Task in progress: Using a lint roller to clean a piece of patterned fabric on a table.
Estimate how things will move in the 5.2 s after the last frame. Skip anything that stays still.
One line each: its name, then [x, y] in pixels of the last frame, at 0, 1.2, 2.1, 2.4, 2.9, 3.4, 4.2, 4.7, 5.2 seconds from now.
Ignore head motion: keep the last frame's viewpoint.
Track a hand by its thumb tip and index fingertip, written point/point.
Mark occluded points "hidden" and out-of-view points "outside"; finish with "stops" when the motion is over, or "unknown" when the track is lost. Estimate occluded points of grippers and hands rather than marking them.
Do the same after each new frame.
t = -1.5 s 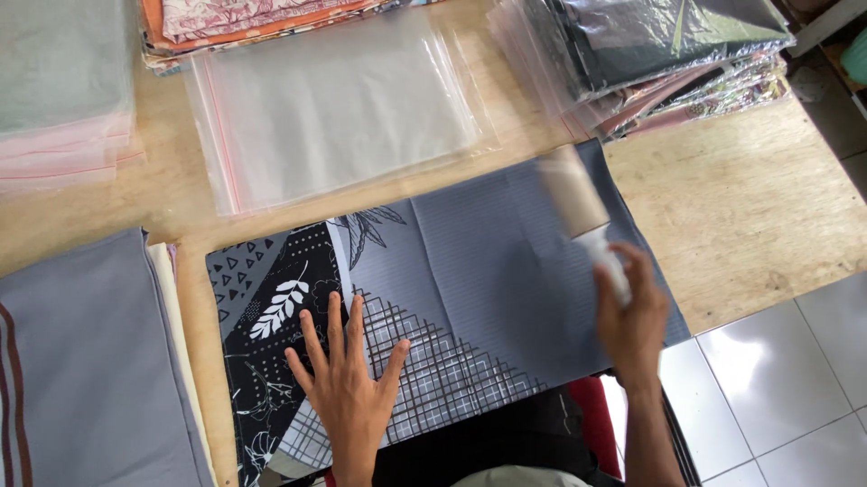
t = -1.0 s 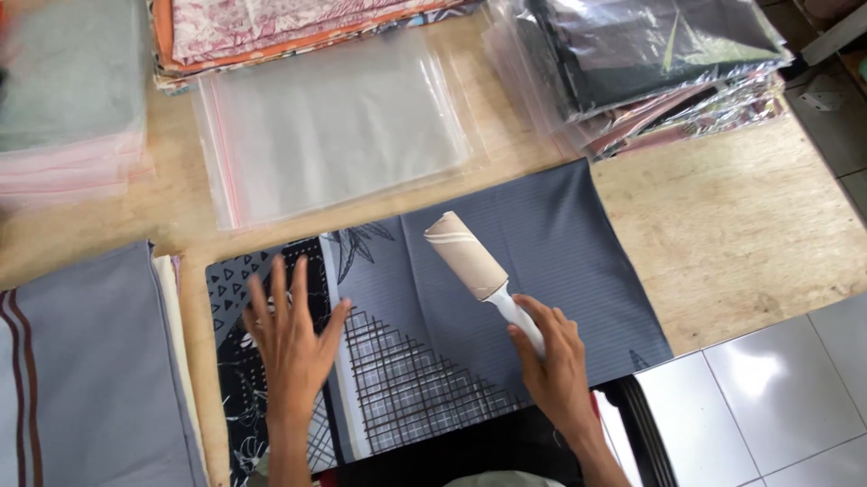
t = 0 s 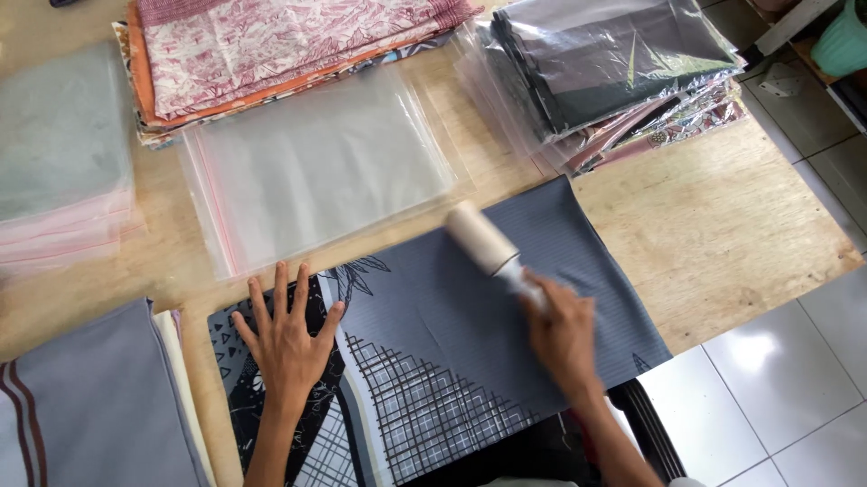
lint roller with white handle: [497, 254] [567, 270] [612, 320] [556, 348] [521, 371] [538, 372] [578, 342] [494, 401] [615, 330]
right hand: [524, 299]/[524, 276] [586, 325]/[591, 301] [623, 385]/[629, 365] [579, 410]/[582, 381] [557, 427]/[551, 394] [568, 440]/[564, 405] [603, 410]/[603, 373] [527, 465]/[526, 419] [628, 406]/[629, 371]

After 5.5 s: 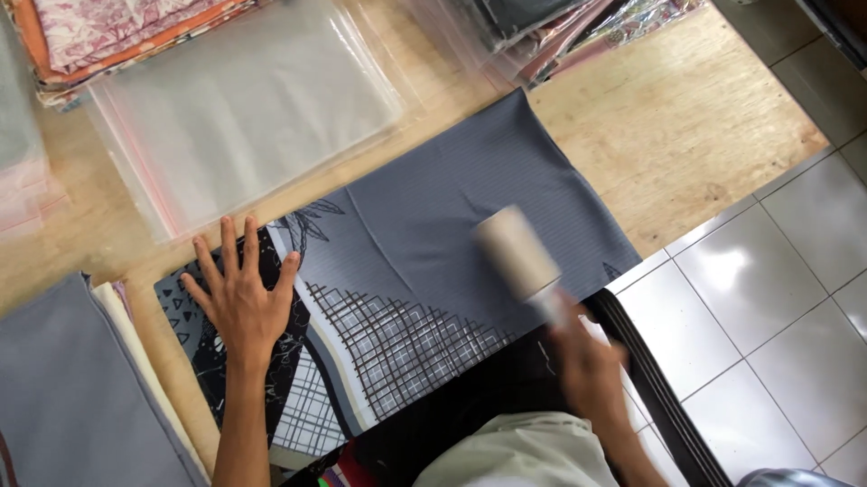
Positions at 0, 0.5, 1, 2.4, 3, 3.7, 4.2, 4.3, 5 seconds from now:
lint roller with white handle: [530, 272] [417, 238] [554, 125] [539, 140] [350, 215] [214, 259] [228, 309] [216, 294] [248, 292]
left hand: [295, 255]/[249, 218] [299, 255]/[255, 219] [299, 255]/[255, 221] [296, 256]/[250, 222] [325, 399]/[291, 356] [309, 440]/[275, 409] [292, 482]/outside [289, 476]/outside outside
right hand: [562, 333]/[561, 296] [464, 287]/[447, 258] [570, 184]/[570, 147] [551, 205]/[566, 163] [407, 259]/[387, 251] [253, 255]/[247, 241] [271, 291]/[255, 285] [258, 286]/[248, 271] [292, 281]/[278, 269]

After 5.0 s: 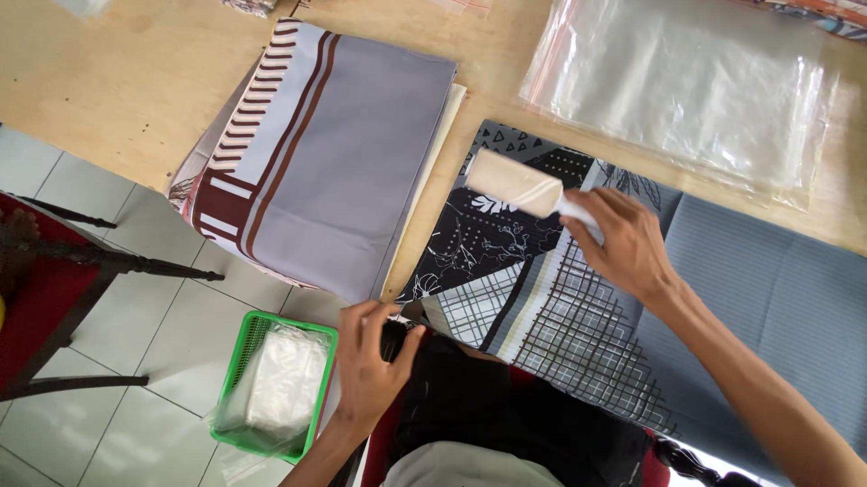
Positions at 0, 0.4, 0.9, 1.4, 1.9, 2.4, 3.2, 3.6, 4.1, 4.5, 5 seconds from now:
lint roller with white handle: [531, 191] [516, 176] [574, 153] [612, 207] [773, 262] outside outside [775, 394] [660, 401] [826, 480] outside
left hand: [418, 324]/[397, 310] [498, 334]/[502, 283] [527, 227]/[522, 169] [547, 198]/[542, 144] [630, 234]/[658, 190] [660, 245]/[684, 198] [664, 243]/[687, 195] [659, 243]/[686, 194] [660, 278]/[689, 201] [660, 277]/[688, 200] [653, 272]/[679, 194]
right hand: [568, 216]/[568, 198] [556, 201]/[553, 187] [572, 228]/[559, 217] [598, 255]/[583, 254] [724, 304]/[716, 293] [860, 346]/[855, 335] [847, 381]/[842, 387] [746, 456]/[736, 424] [645, 455]/[630, 446] outside outside

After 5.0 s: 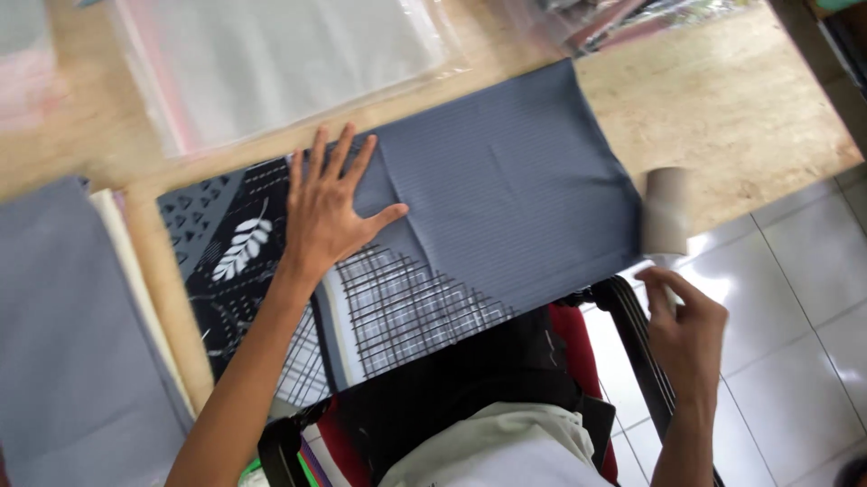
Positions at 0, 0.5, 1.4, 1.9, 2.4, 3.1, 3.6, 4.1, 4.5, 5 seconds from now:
lint roller with white handle: [664, 233] [448, 315] [427, 321] [648, 258] [413, 229] [276, 196] [272, 182] [291, 261] [339, 378] [445, 308]
left hand: [407, 209]/[372, 134] [379, 204]/[366, 148] [313, 284]/[267, 229] [303, 289]/[258, 240] [328, 329]/[282, 280] [348, 378]/[322, 326] [236, 297]/[209, 265] [259, 194]/[249, 184] [247, 206]/[240, 202] [315, 308]/[282, 258]
right hand: [651, 287]/[635, 282] [472, 373]/[456, 373] [449, 381]/[431, 380] [631, 300]/[615, 299] [434, 279]/[422, 282] [323, 196]/[318, 184] [327, 193]/[317, 171] [351, 256]/[332, 246] [390, 408]/[373, 384] [468, 366]/[469, 381]

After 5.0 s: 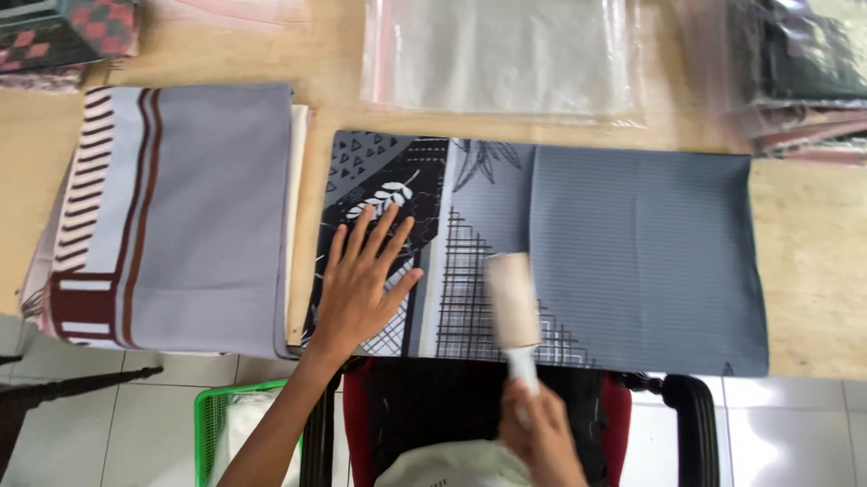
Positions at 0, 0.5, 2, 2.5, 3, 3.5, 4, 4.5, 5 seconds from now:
lint roller with white handle: [516, 325] [690, 347] [659, 136] [699, 96] outside outside outside [690, 190] [802, 330]
gray and black patterned fabric: [535, 253] [535, 253] [532, 257] [543, 244] [540, 191] [534, 202] [538, 197] [538, 197] [516, 205]
left hand: [421, 271]/[412, 217] [427, 278]/[411, 217] [367, 143]/[373, 134] [360, 88]/[351, 105] outside outside [488, 106]/[477, 61] [534, 351]/[546, 283] [463, 393]/[490, 351]
right hand: [518, 387]/[511, 402] [664, 396]/[640, 405] [695, 157]/[696, 145] [755, 109]/[762, 123] outside [693, 13]/outside [620, 21]/[639, 49] [662, 251]/[671, 267] [752, 362]/[760, 362]

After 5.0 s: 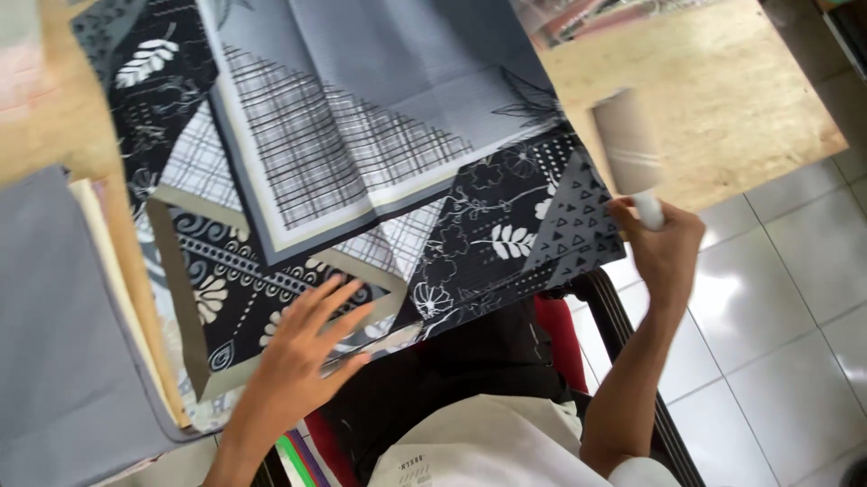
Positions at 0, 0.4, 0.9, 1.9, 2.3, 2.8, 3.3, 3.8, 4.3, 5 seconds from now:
lint roller with white handle: [631, 158] [629, 167] [638, 168] [623, 169] [470, 248] [632, 201] [541, 250] [507, 217] [535, 118] [548, 102]
left hand: [369, 354]/[375, 306] [285, 382]/[284, 363] [232, 400]/[245, 389] [286, 411]/[250, 405] [362, 251]/[343, 204] [398, 249]/[374, 189] [384, 180]/[358, 103] [361, 161]/[317, 96] [352, 163]/[320, 106] [425, 333]/[438, 247]
right hand: [607, 205]/[616, 202] [616, 211]/[633, 243] [621, 211]/[646, 247] [619, 211]/[631, 226] [493, 307]/[498, 278] [627, 254]/[646, 242] [551, 309]/[570, 287] [519, 269]/[522, 257] [539, 169]/[541, 146] [554, 157]/[559, 132]

